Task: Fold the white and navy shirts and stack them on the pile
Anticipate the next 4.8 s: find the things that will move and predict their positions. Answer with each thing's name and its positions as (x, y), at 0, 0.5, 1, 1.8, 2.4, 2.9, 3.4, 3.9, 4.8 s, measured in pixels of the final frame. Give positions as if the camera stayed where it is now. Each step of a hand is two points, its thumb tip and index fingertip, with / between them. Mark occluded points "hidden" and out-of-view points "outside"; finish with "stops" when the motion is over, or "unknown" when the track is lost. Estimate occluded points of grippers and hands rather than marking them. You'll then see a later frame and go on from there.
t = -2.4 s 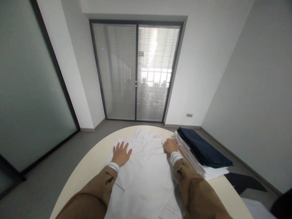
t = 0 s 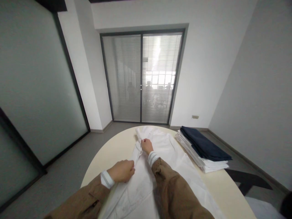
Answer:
white shirt: (146, 176) (154, 178) (156, 174) (153, 172) (147, 159) (149, 161) (153, 174) (158, 177) (154, 179)
left hand: (134, 169)/(132, 172) (152, 170)/(151, 174) (151, 197)/(154, 196) (148, 169)/(150, 161) (148, 172)/(147, 157) (149, 171)/(148, 156) (143, 164)/(144, 153) (149, 174)/(153, 162) (150, 181)/(159, 175)
right hand: (142, 141)/(142, 142) (147, 149)/(149, 142) (150, 152)/(151, 143) (147, 147)/(146, 145) (142, 131)/(143, 132) (138, 139)/(138, 135) (168, 144)/(169, 141) (174, 147)/(175, 146) (156, 155)/(152, 145)

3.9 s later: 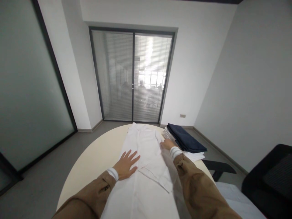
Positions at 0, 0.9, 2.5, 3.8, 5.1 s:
white shirt: (145, 170) (140, 172) (139, 154) (139, 164) (132, 179)
left hand: (136, 168)/(140, 157) (136, 174)/(144, 167) (149, 190)/(154, 171) (129, 144)/(128, 138) (119, 153)/(119, 157)
right hand: (160, 143)/(162, 141) (143, 150)/(141, 141) unknown

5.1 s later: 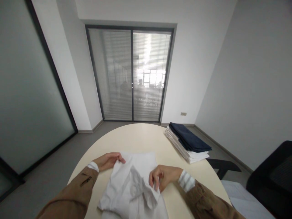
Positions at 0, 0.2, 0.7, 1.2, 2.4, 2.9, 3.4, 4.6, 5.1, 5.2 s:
white shirt: (136, 182) (138, 179) (143, 174) (144, 177) (146, 173) (145, 170) (145, 171) (146, 158) stops
left hand: (120, 156)/(121, 159) (128, 152)/(130, 148) (130, 158)/(126, 161) (129, 180)/(132, 177) (129, 157)/(129, 153) (133, 144)/(131, 139) (136, 154)/(138, 145) (132, 158)/(128, 156) (134, 161)/(131, 157) (136, 167)/(133, 159)
right hand: (162, 196)/(158, 189) (157, 182)/(157, 178) (158, 169)/(151, 158) (162, 178)/(163, 181) (162, 156)/(161, 155) (157, 141)/(156, 139) (150, 149)/(150, 142) (157, 158)/(162, 156) (164, 161)/(168, 165) (165, 161)/(169, 165)

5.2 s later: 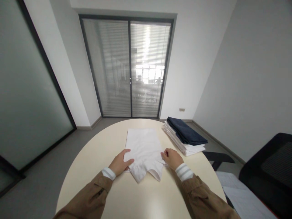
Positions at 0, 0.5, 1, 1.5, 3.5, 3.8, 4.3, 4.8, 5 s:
white shirt: (144, 152) (144, 152) (145, 149) (142, 150) (144, 162) stops
left hand: (133, 159)/(131, 152) (136, 163)/(133, 151) (131, 157)/(133, 153) (134, 175)/(135, 169) (130, 150)/(126, 141) (131, 154)/(131, 143) (131, 156)/(133, 148) (127, 153)/(124, 154) (126, 148)/(123, 150)
right hand: (162, 153)/(166, 158) (157, 159)/(160, 143) (158, 153)/(158, 148) (155, 160)/(154, 155) unknown

